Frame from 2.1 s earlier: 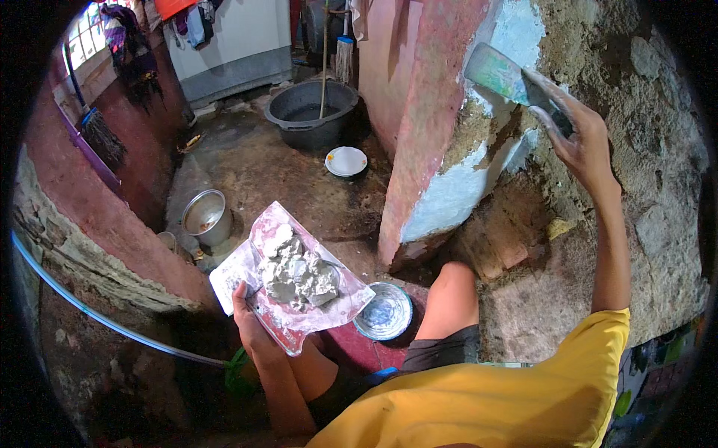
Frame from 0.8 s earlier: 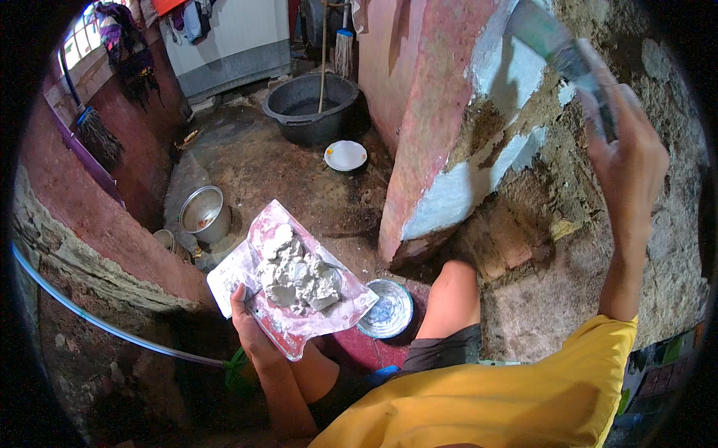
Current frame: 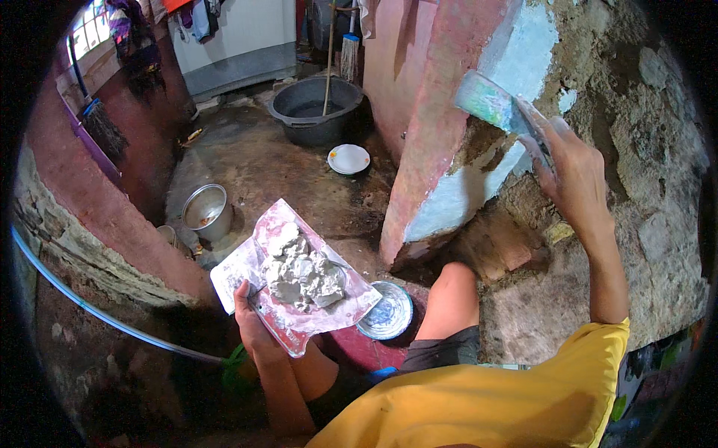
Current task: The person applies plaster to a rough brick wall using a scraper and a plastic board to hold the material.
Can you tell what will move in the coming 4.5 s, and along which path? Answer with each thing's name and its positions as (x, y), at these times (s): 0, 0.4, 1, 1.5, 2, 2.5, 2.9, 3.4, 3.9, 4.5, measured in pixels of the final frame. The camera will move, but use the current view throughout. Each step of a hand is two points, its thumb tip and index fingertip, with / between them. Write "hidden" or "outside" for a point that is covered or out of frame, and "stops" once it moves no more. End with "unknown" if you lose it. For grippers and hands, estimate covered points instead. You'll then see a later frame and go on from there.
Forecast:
teal plaster scraper: (507, 113) (505, 128) (504, 123) (506, 144) (505, 135) (509, 82) (536, 47) (525, 70) (528, 61) (528, 73)
right hand: (532, 142)/(525, 101) (545, 155)/(526, 117) (550, 148)/(530, 113) (545, 156)/(525, 124) (540, 160)/(529, 127) (554, 106)/(533, 72) (571, 82)/(557, 45) (562, 97)/(550, 62) (562, 90)/(549, 55) (567, 103)/(555, 68)

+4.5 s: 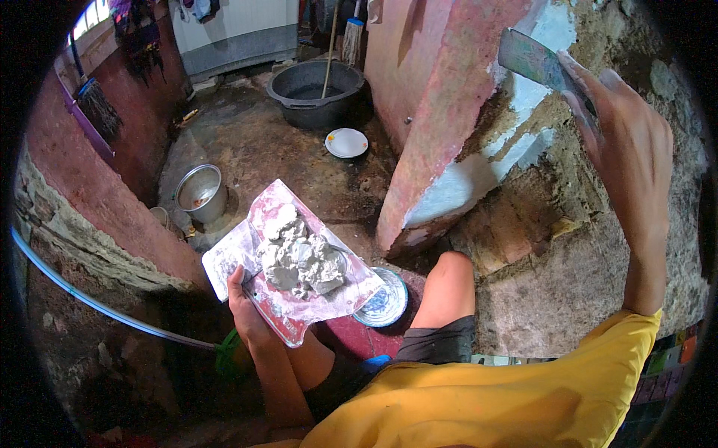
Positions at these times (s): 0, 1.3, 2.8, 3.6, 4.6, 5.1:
teal plaster scraper: (550, 69) (550, 43) (595, 22) (560, 105) (509, 81) (519, 74)
right hand: (585, 103)/(577, 68) (587, 75)/(577, 38) (620, 71)/(624, 35) (547, 136)/(574, 109) (498, 130)/(518, 93) (504, 124)/(529, 89)

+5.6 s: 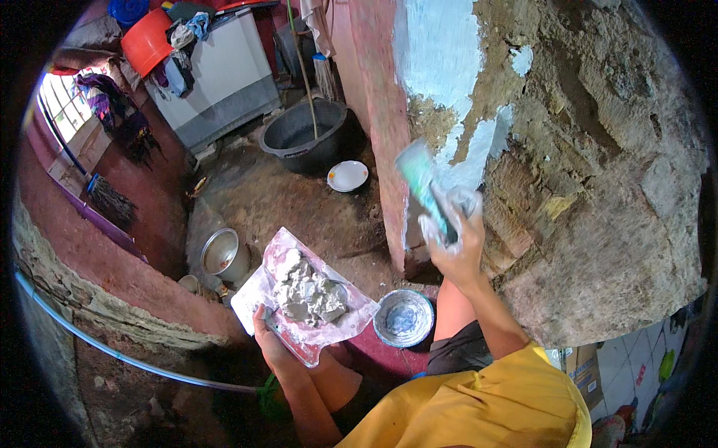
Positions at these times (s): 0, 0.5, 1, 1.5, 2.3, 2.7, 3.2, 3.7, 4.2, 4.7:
teal plaster scraper: (424, 187) (360, 275) (375, 289) (443, 268) (425, 293) (431, 283) (405, 272) (511, 135) (530, 43) (477, 16)
pink plastic board with plaster: (303, 297) (316, 296) (314, 295) (342, 312) (345, 317) (342, 301) (331, 294) (328, 296) (333, 291) (324, 295)
left hand: (260, 306)/(272, 292) (272, 295)/(287, 285) (271, 293)/(285, 280) (288, 287)/(301, 277) (295, 289)/(310, 280) (295, 297)/(300, 286) (284, 289)/(301, 290) (281, 293)/(298, 286) (284, 290)/(302, 282) (280, 294)/(294, 291)
right hand: (433, 222)/(435, 191) (392, 295)/(376, 277) (405, 304)/(386, 291) (471, 276)/(452, 254) (459, 293)/(439, 280) (459, 294)/(440, 270) (449, 285)/(422, 254) (537, 195)/(536, 128) (578, 35)/(570, 18) outside

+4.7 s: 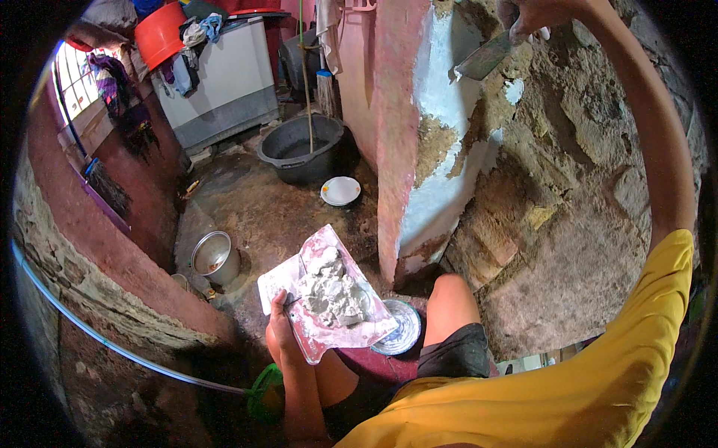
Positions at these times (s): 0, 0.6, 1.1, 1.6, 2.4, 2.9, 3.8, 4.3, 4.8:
teal plaster scraper: (491, 53) (495, 34) (494, 68) (402, 270) (457, 233) (499, 90) (493, 60) (490, 52) (512, 32)
right hand: (524, 41)/(520, 33) (518, 13)/(523, 0) (522, 53)/(532, 50) (409, 258)/(417, 259) (498, 237)/(482, 215) (541, 82)/(553, 73) (525, 52)/(544, 43) (525, 39)/(543, 29) (535, 21)/(545, 8)

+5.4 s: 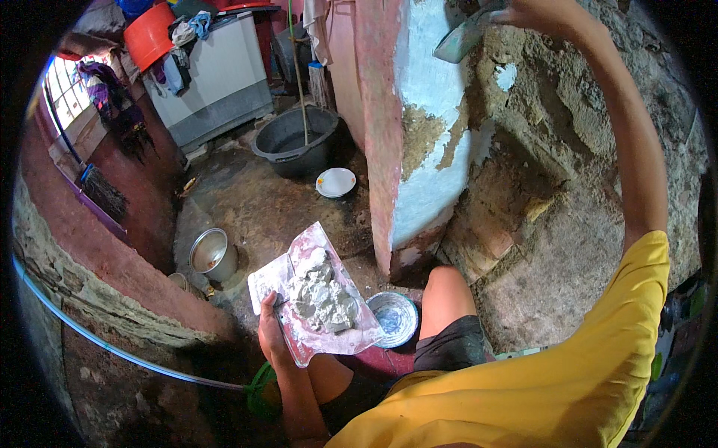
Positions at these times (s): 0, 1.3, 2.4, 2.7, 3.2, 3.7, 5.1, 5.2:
teal plaster scraper: (468, 34) (489, 19) (477, 18) (468, 32) (472, 40) (468, 42) (503, 17) (468, 72)
right hand: (496, 20)/(495, 0) (517, 8)/outside (513, 12)/(534, 3) (504, 19)/(518, 8) (504, 28)/(522, 16) (504, 31)/(521, 19) (538, 23)/(553, 14) (518, 66)/(523, 44)

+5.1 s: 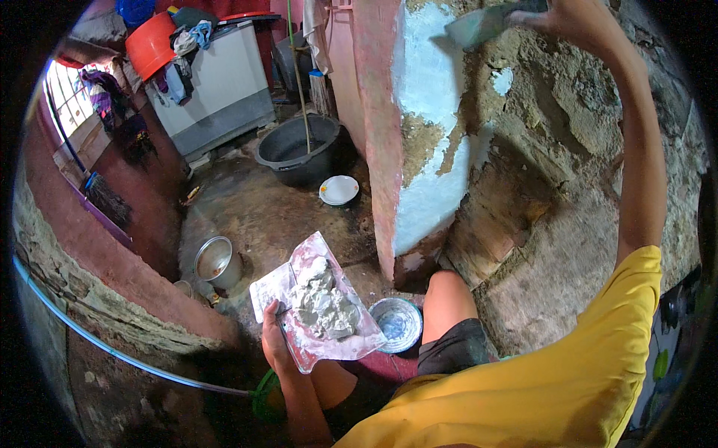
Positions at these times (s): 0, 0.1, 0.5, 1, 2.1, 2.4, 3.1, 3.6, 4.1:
teal plaster scraper: (489, 22) (456, 79) (360, 285) (375, 286) (429, 292) (421, 307) (414, 297) (441, 206) (445, 162)
pink plastic board with plaster: (315, 304) (310, 308) (315, 306) (323, 304) (349, 333) (349, 329) (336, 304) (326, 292) (324, 294)
left hand: (273, 301)/(287, 292) (271, 303)/(285, 295) (286, 295)/(300, 290) (290, 291)/(305, 283) (314, 290)/(325, 289) (315, 286)/(327, 284) (300, 278)/(315, 279) (288, 296)/(292, 291) (283, 299)/(289, 292)
right hand: (524, 26)/(538, 15) (505, 71)/(509, 48) (383, 264)/(380, 260) (394, 267)/(389, 265) (454, 280)/(437, 266) (445, 296)/(425, 283) (442, 295)/(424, 280) (454, 227)/(444, 220) (451, 180)/(436, 179)

